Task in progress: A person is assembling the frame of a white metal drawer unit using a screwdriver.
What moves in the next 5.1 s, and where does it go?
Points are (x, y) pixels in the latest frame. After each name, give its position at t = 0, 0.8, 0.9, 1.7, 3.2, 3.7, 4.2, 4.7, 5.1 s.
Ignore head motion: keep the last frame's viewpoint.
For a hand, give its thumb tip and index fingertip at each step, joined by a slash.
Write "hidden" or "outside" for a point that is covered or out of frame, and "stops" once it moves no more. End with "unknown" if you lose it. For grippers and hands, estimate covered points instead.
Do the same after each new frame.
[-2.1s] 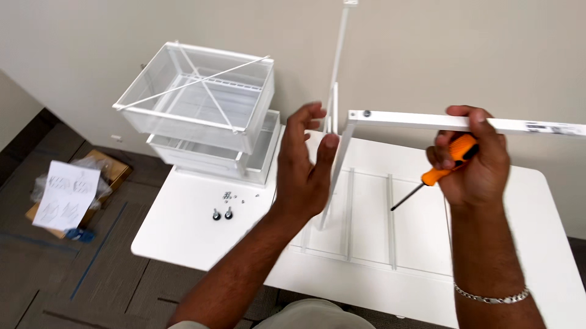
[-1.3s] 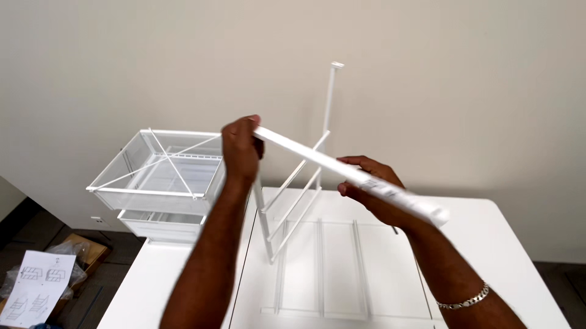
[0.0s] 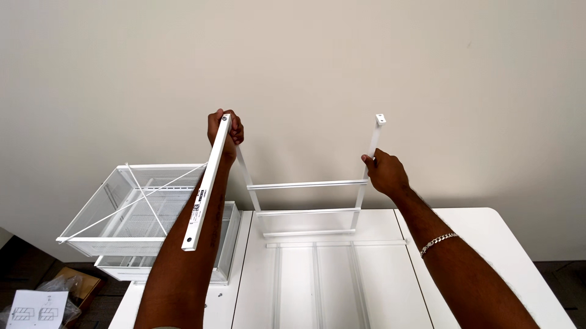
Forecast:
orange-handled screwdriver: hidden hidden hidden hidden (445, 296) (419, 264) (419, 270) (392, 183) (392, 164)
plain white metal crossbar: hidden hidden hidden hidden (435, 249) (400, 203) (389, 194) (391, 192) (398, 191)
left hand: (221, 108)/(233, 126) (224, 118)/(239, 134) (225, 118)/(242, 134) (373, 141)/(375, 127) (366, 136)/(369, 124) (365, 138)/(370, 126) (365, 139)/(370, 126) (370, 141)/(377, 124) (313, 170)/(305, 158)
right hand: (368, 156)/(371, 164) (364, 164)/(368, 173) (366, 164)/(370, 173) (361, 170)/(362, 173) (439, 255)/(426, 246) (409, 210)/(398, 185) (399, 197)/(392, 174) (381, 142)/(384, 133) (375, 134)/(372, 131)

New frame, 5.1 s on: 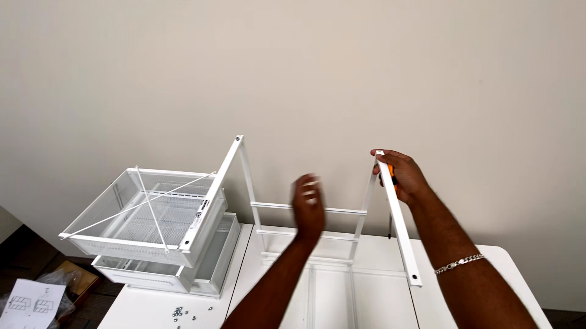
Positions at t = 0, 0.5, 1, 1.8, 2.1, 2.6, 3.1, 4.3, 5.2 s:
orange-handled screwdriver: (392, 187) (396, 191) (399, 204) (415, 256) (415, 258) (423, 254) (437, 270) (400, 255) (400, 258)
white metal side frame with labelled bar: (307, 209) (311, 207) (296, 222) (307, 270) (308, 271) (309, 268) (312, 272) (317, 272) (289, 272)
plain white metal crossbar: (396, 215) (414, 207) (431, 227) (441, 289) (440, 293) (462, 285) (443, 240) (423, 300) (420, 295)
left hand: (314, 186)/(307, 173) (253, 171)/(255, 173) (233, 178)/(237, 182) (237, 222)/(236, 217) (236, 225)/(234, 218) (184, 298)/(167, 290) (220, 307)/(220, 300) (395, 208)/(401, 205) (394, 206)/(395, 197)
right hand: (378, 156)/(375, 153) (388, 150)/(382, 150) (392, 157)/(379, 160) (400, 203)/(389, 198) (401, 204)/(391, 201) (408, 200)/(395, 201) (424, 209)/(411, 208) (405, 200)/(398, 207) (398, 205)/(393, 209)

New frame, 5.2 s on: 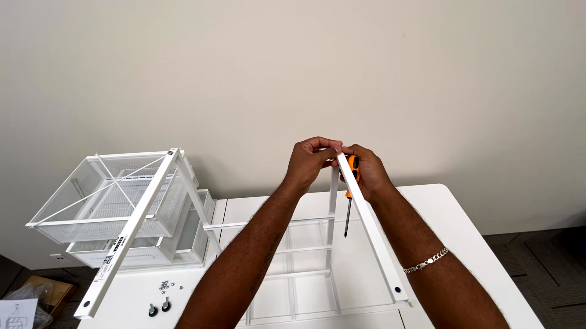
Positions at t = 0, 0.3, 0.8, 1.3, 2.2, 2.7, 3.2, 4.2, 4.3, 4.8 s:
orange-handled screwdriver: (350, 194) (350, 194) (348, 195) (349, 195) (359, 110) (347, 110) (338, 112) (334, 119) (330, 121) (338, 122)
white metal side frame with labelled bar: (256, 224) (255, 224) (255, 224) (282, 221) (289, 221) (287, 220) (253, 224) (285, 238) (284, 239) (287, 231)
plain white metal crossbar: (369, 221) (369, 223) (367, 224) (366, 221) (366, 219) (366, 217) (364, 213) (392, 220) (393, 222) (396, 237)
small metal screw: hidden hidden hidden hidden (339, 150) (337, 148) (335, 148) (334, 156) (335, 157) (344, 162)
left hand: (340, 151)/(341, 144) (340, 152)/(341, 144) (338, 153)/(338, 139) (342, 153)/(337, 128) (339, 151)/(334, 130) (337, 151)/(334, 132) (334, 149)/(337, 134) (331, 157)/(340, 155) (331, 158)/(341, 156) (340, 161)/(350, 160)
right hand: (343, 148)/(340, 153) (342, 145)/(339, 152) (344, 147)/(342, 153) (346, 148)/(340, 150) (366, 81)/(368, 62) (344, 90)/(344, 71) (344, 99)/(330, 83) (327, 102)/(335, 90) (322, 105)/(328, 94) (326, 107)/(335, 93)

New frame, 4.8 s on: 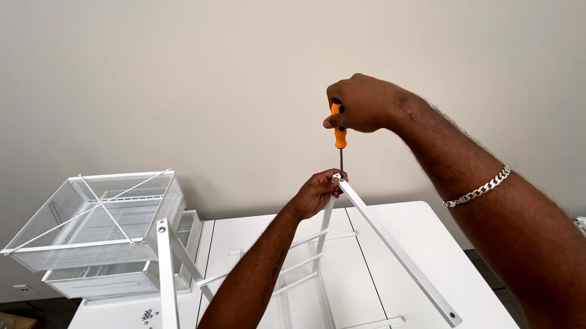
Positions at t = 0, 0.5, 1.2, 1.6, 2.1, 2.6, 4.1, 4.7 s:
plain white metal crossbar: (395, 249) (386, 238) (385, 236) stops
right hand: (331, 126)/(337, 115) (340, 118)/(346, 107) (329, 120)/(336, 112) (329, 120)/(349, 117) (332, 126)/(338, 116) (332, 120)/(340, 109) (331, 116)/(338, 113) (323, 117)/(335, 113)

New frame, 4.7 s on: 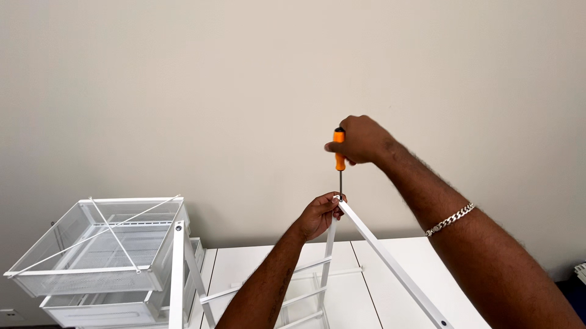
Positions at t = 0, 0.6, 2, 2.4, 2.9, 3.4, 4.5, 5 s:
orange-handled screwdriver: (340, 164) (350, 167) (341, 169) (343, 168) (349, 169) (344, 168) (351, 167) (344, 188)
white metal side frame with labelled bar: (291, 271) (292, 272) (294, 271) (297, 271) (295, 271) (256, 279) stops
right hand: (331, 148)/(342, 144) (350, 156)/(354, 155) (331, 152)/(332, 152) (334, 143)/(351, 145) (341, 115)/(343, 140) (340, 130)/(326, 134) (349, 134)/(324, 123) (355, 122)/(344, 139)

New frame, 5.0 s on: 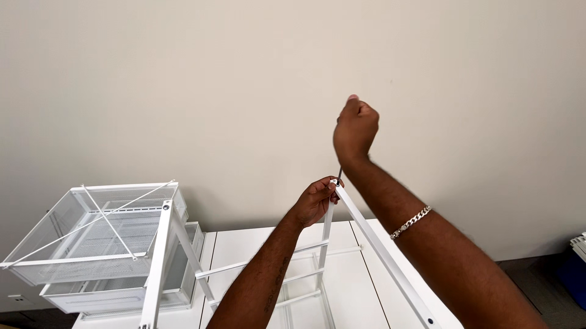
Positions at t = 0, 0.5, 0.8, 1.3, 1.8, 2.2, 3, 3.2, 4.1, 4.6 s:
orange-handled screwdriver: (341, 170) (339, 150) (345, 164) (342, 149) (343, 171) (340, 147) (356, 120) (359, 123) (339, 147) (336, 148)
right hand: (352, 100)/(340, 119) (324, 100)/(337, 126) (360, 98)/(349, 117) (325, 105)/(324, 123) (351, 101)/(343, 118) (319, 119)/(305, 106) (353, 102)/(340, 123) (355, 103)/(342, 124) (335, 116)/(323, 121) (328, 114)/(331, 118)

